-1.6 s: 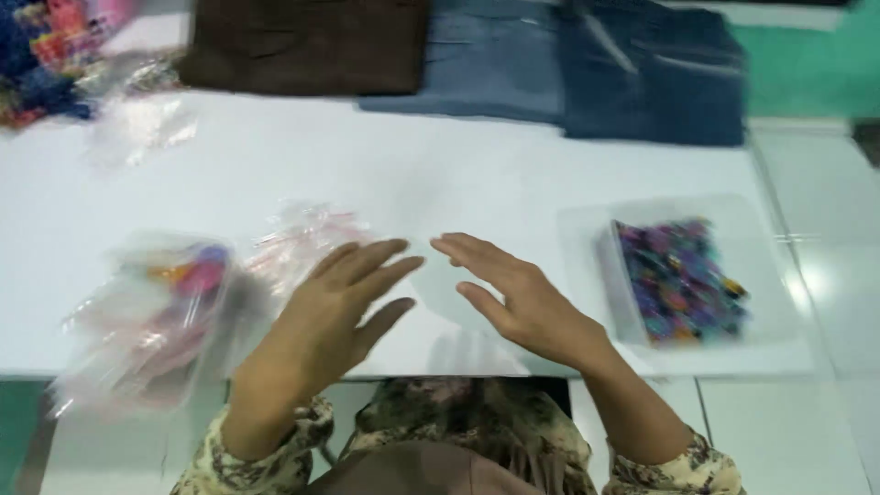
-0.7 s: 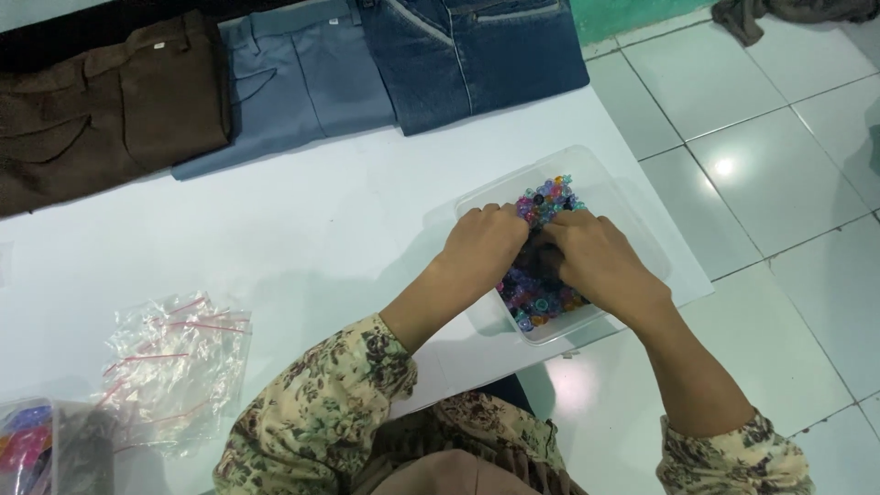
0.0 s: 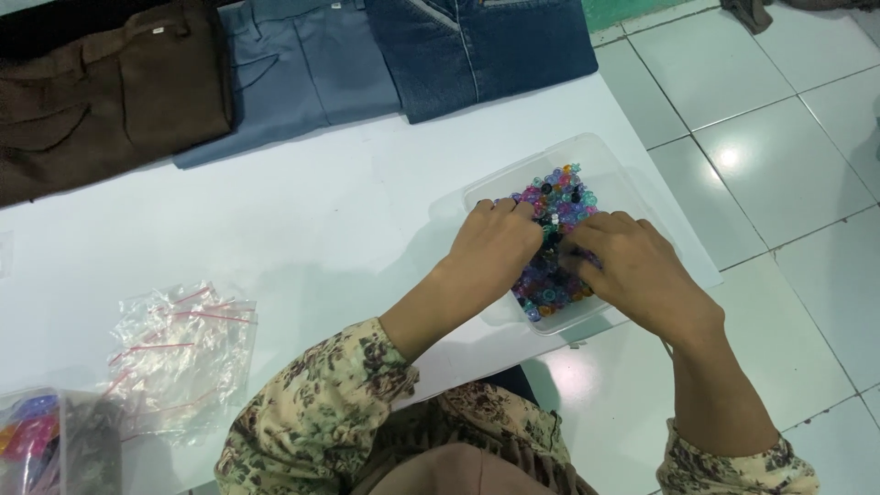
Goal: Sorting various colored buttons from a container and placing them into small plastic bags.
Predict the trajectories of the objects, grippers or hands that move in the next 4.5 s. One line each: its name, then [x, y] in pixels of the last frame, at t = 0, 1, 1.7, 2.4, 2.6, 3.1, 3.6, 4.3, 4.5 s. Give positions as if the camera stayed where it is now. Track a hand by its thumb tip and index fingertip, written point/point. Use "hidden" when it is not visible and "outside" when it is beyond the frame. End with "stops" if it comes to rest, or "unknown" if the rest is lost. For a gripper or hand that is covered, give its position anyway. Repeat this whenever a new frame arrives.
translucent purple button: hidden hidden hidden hidden [384, 295] [373, 323] stops
translucent purple button: hidden hidden hidden hidden [472, 284] [390, 314] stops
left hand: [511, 242]/[519, 240] [360, 305]/[358, 291] [512, 261]/[522, 277] [461, 235]/[468, 249] [383, 296]/[374, 290] [372, 329]/[367, 315] [461, 290]/[464, 282] [525, 246]/[528, 256] [523, 246]/[526, 256]
right hand: [572, 267]/[564, 248] [380, 296]/[377, 283] [570, 271]/[580, 274] [540, 250]/[530, 232] [470, 294]/[467, 276] [389, 319]/[385, 307] [518, 294]/[514, 279] [557, 267]/[563, 261] [559, 265]/[566, 257]

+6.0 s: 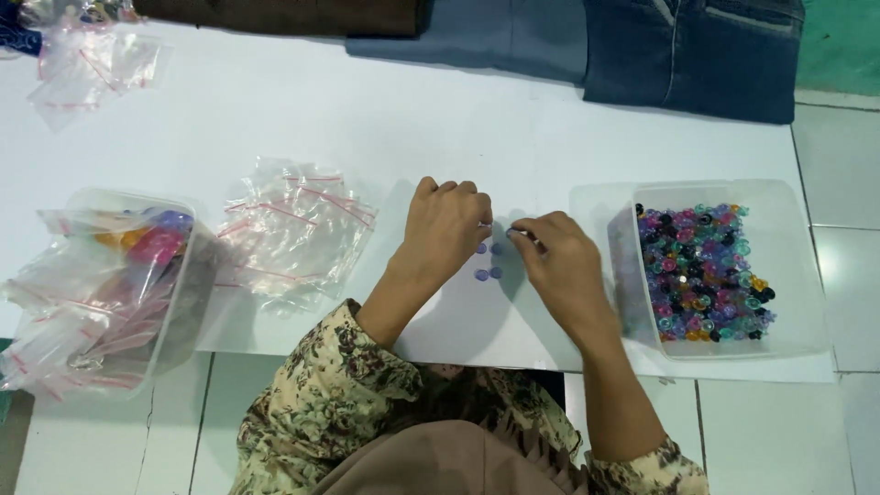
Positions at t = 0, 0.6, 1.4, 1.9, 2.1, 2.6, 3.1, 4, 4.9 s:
translucent purple button: hidden hidden hidden hidden [519, 270] [484, 296] hidden hidden [483, 298]
translucent purple button: hidden hidden hidden hidden [637, 296] [502, 299] hidden hidden [501, 303]
left hand: [478, 230]/[482, 221] [609, 245]/[613, 238] [649, 265]/[653, 272] [639, 262]/[635, 254] [520, 267]/[515, 268] [486, 294]/[480, 290] [593, 299]/[606, 286] [634, 234]/[647, 242] [488, 205]/[486, 198]
right hand: [515, 233]/[515, 225] [648, 277]/[643, 264] [681, 298]/[689, 297] [685, 273]/[691, 272] [643, 304]/[654, 288] [505, 305]/[507, 288] [634, 333]/[637, 315] [670, 300]/[666, 290] [526, 218]/[527, 210]

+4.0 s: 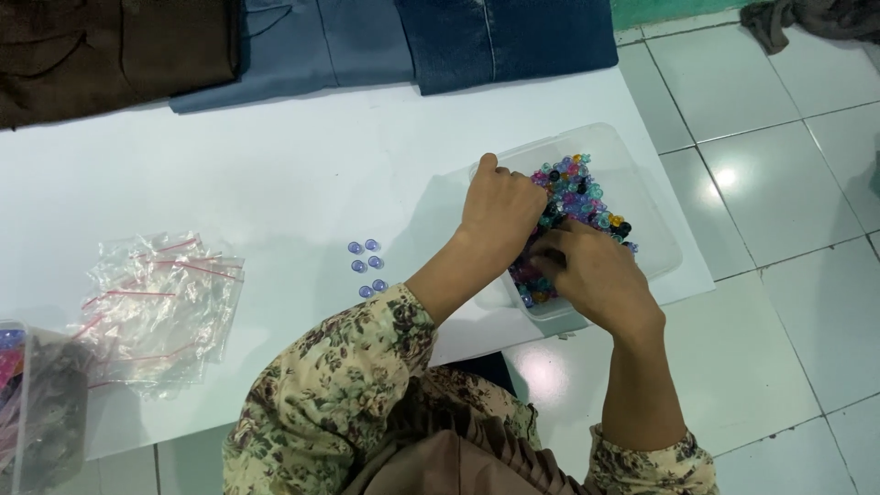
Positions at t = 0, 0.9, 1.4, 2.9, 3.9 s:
left hand: [499, 209]/[511, 213] [345, 225]/[340, 218] [348, 234]/[345, 230] [534, 177]/[534, 189] [523, 206]/[522, 203]
right hand: [537, 262]/[536, 253] [365, 230]/[364, 223] [366, 232]/[365, 225] [580, 197]/[581, 193] [547, 218]/[546, 216]

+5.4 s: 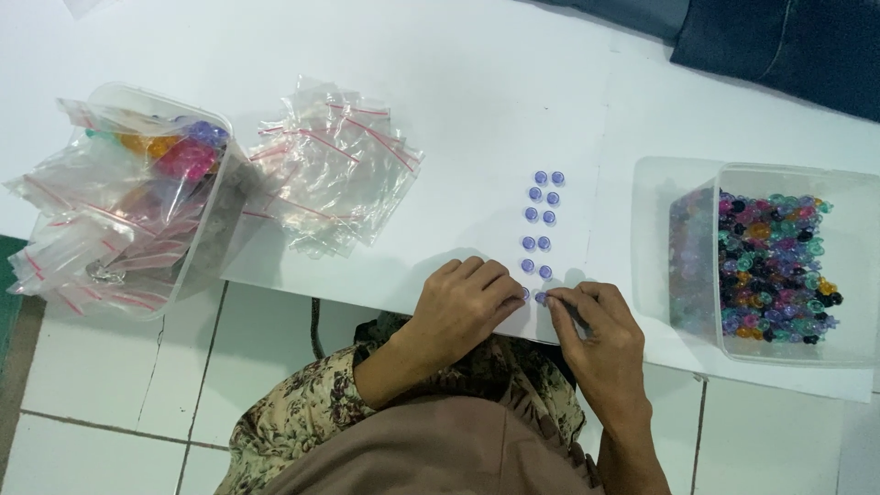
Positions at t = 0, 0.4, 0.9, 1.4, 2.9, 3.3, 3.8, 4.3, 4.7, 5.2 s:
small clear zip bag: hidden hidden hidden [343, 158] [543, 169] [531, 162] [540, 168] [541, 177] [540, 170] [535, 171]
left hand: [524, 295]/[511, 292] [485, 281]/[474, 274] [330, 229]/[316, 215] [339, 231]/[329, 217] [557, 211]/[571, 142] [550, 202]/[563, 128] [553, 211]/[566, 134] [551, 218]/[572, 145] [546, 213]/[570, 138] [542, 215]/[566, 143]
right hand: [553, 303]/[552, 289] [543, 281]/[541, 262] [354, 167]/[365, 136] [348, 179]/[357, 163] [566, 194]/[568, 184] [576, 178]/[581, 169] [575, 171]/[573, 161] [604, 165]/[612, 147] [560, 195]/[563, 183] [572, 173]/[580, 159]

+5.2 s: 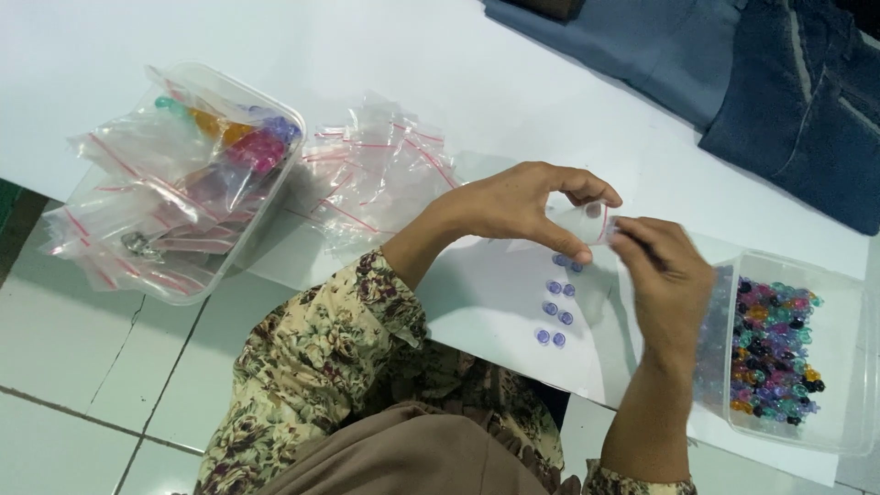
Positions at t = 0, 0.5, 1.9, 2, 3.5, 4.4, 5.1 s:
small clear zip bag: [583, 224] [582, 231] [587, 237] [587, 238] [586, 243] stops
left hand: [587, 266]/[615, 203] [585, 266]/[617, 214] [585, 273]/[618, 221] [589, 279]/[617, 219] [583, 281]/[616, 228] stops
right hand: [610, 231]/[619, 220] [646, 241]/[657, 227] [629, 259]/[640, 243] [604, 281]/[616, 265] [636, 256]/[648, 238] [672, 256]/[682, 215] [663, 272]/[678, 241]

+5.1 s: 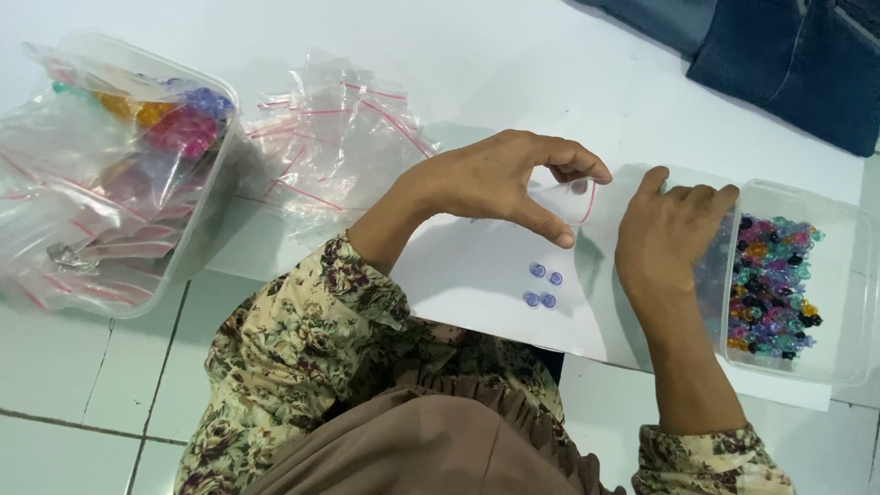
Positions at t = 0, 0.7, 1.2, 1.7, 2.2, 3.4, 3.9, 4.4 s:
small clear zip bag: [568, 202] [567, 211] [563, 208] [562, 206] [559, 210] [563, 186] [553, 145] [601, 130]
translucent purple button: [549, 300] [549, 300] [549, 300] [549, 300] [549, 300] [593, 185] hidden hidden
left hand: [570, 245]/[604, 183] [566, 253]/[604, 194] [562, 248]/[596, 191] [562, 250]/[590, 183] [560, 250]/[594, 194] [568, 236]/[608, 170] [567, 134]/[616, 110] [589, 155]/[600, 127]
right hand: [656, 218]/[670, 183] [637, 208]/[626, 172] [612, 227]/[620, 199] [525, 270]/[521, 258] [593, 223]/[606, 197] [599, 188]/[605, 164] [590, 175]/[592, 137] [603, 147]/[598, 146]

